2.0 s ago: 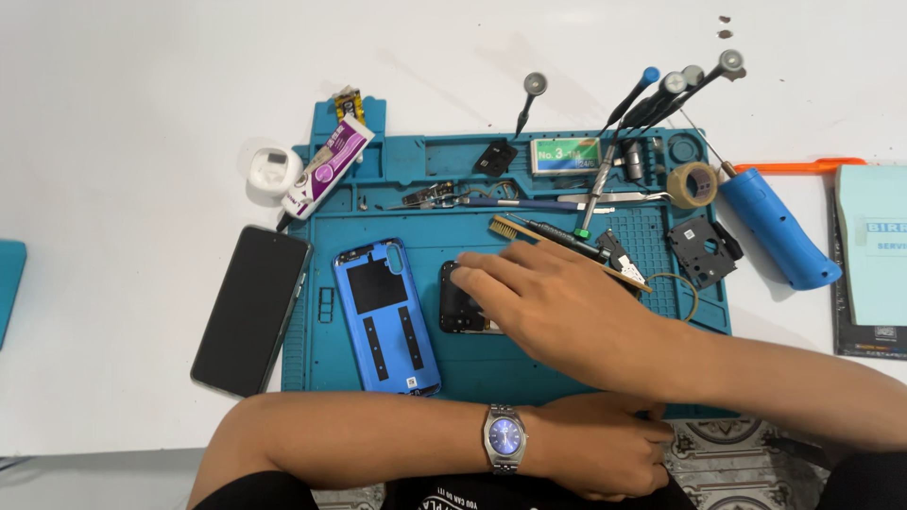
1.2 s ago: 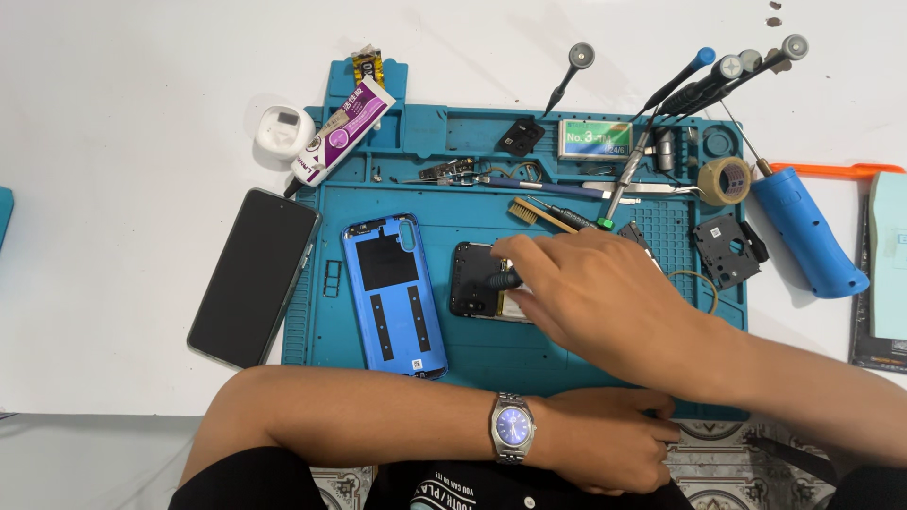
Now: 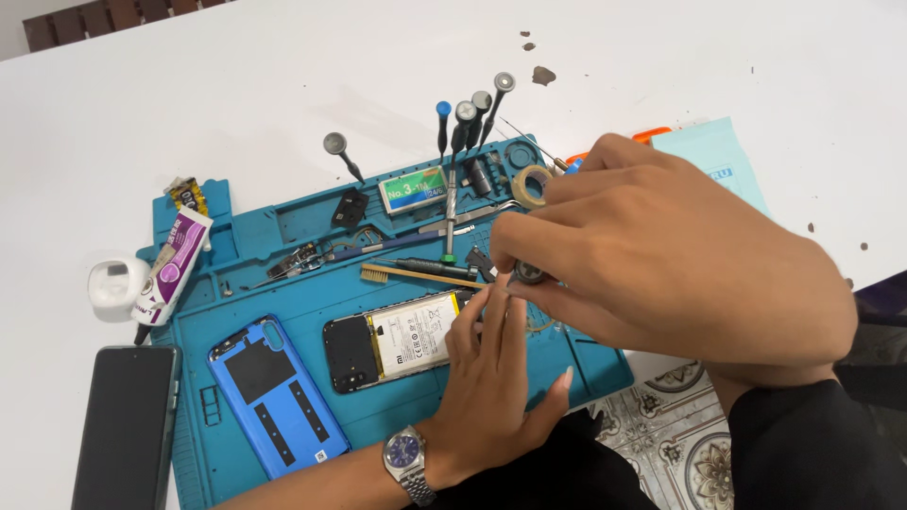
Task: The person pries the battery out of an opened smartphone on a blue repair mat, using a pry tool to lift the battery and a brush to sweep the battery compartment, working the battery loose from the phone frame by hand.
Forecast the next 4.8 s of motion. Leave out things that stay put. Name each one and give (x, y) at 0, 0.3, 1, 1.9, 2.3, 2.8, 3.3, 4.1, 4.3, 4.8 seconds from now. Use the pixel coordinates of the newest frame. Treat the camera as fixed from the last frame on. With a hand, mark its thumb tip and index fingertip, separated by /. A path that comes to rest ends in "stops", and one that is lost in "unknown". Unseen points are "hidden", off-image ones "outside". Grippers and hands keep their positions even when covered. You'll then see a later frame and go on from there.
dark precision screwdriver with silver cap: (526, 272) (558, 242) (358, 284) (325, 295) (318, 305) (314, 319) (296, 331) (299, 327) (301, 315) (305, 308)
left hand: (564, 379)/(516, 295) (570, 377)/(514, 284) (558, 487)/(549, 467) (557, 479)/(544, 461) (559, 481)/(542, 463) (564, 479)/(547, 463) (562, 478)/(546, 463) (565, 480)/(547, 463) (568, 482)/(550, 462) (567, 494)/(550, 464)
right hand: (524, 289)/(525, 258) (550, 268)/(557, 236) (367, 302)/(352, 272) (339, 315)/(319, 277) (332, 325)/(307, 292) (333, 332)/(302, 312) (332, 356)/(282, 330) (315, 340)/(297, 322) (314, 331)/(292, 307) (312, 328)/(300, 293)

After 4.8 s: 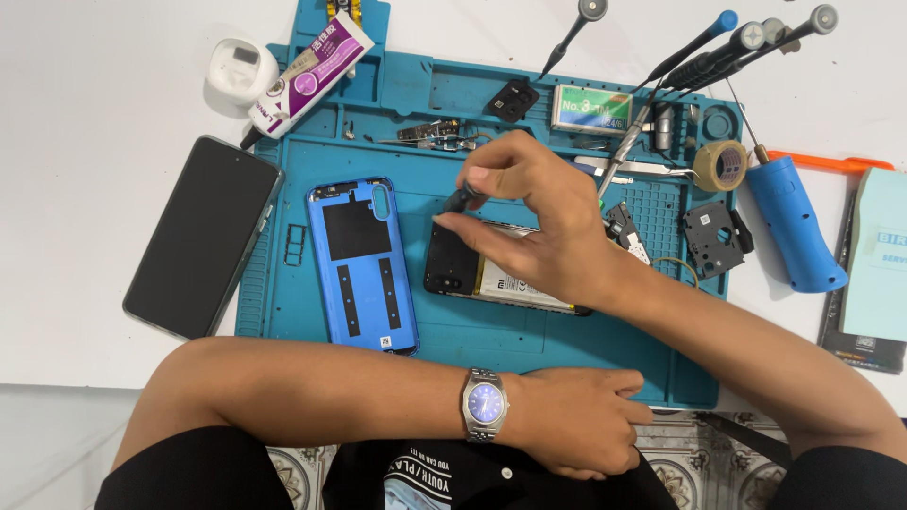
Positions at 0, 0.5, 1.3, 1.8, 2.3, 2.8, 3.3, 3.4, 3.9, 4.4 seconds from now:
dark precision screwdriver with silver cap: (461, 198) (452, 188) (466, 193) (495, 172) (486, 179) (479, 213) (432, 216) (439, 211) (469, 198) hidden
left hand: (597, 484)/(590, 450) (593, 494)/(591, 447) (604, 483)/(598, 450) (607, 487)/(603, 449) (608, 487)/(604, 449) (600, 488)/(598, 452) (582, 497)/(588, 468) (586, 484)/(596, 464) (592, 469)/(602, 451) (602, 475)/(611, 456)
right hand: (449, 221)/(474, 180) (454, 220)/(457, 184) (464, 228)/(473, 185) (488, 197)/(516, 149) (474, 202)/(501, 155) (452, 229)/(465, 199) (427, 242)/(462, 179) (424, 228)/(488, 203) (471, 216)/(512, 196) (466, 223)/(487, 182)

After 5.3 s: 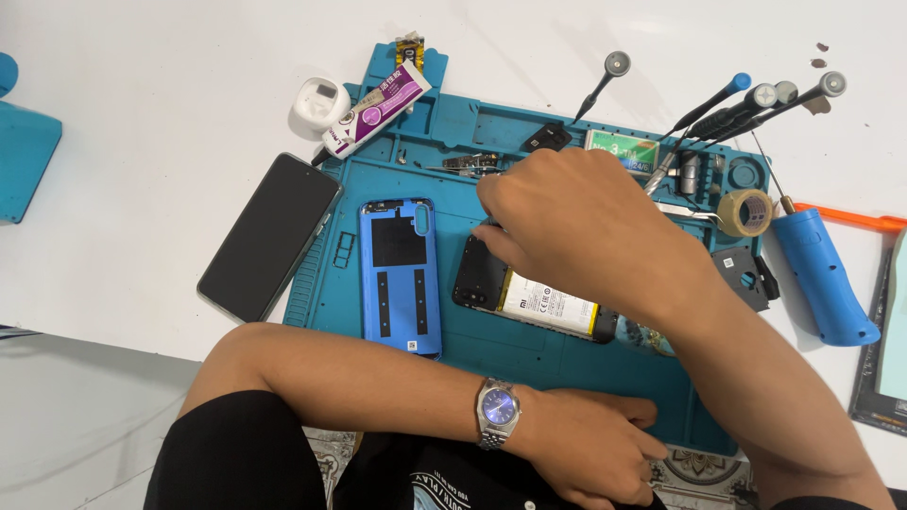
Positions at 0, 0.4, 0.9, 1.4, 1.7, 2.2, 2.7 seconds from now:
dark precision screwdriver with silver cap: hidden hidden hidden hidden hidden (715, 206) (673, 349)
left hand: outside/(612, 486) outside/(610, 489) outside/(610, 487) outside/(608, 488) outside (524, 386)/(516, 274) (519, 401)/(494, 294)
right hand: (484, 236)/(527, 223) (487, 247)/(538, 237) (487, 254)/(538, 239) (488, 255)/(534, 245) (498, 245)/(533, 228) (699, 234)/(710, 198) (663, 387)/(666, 340)

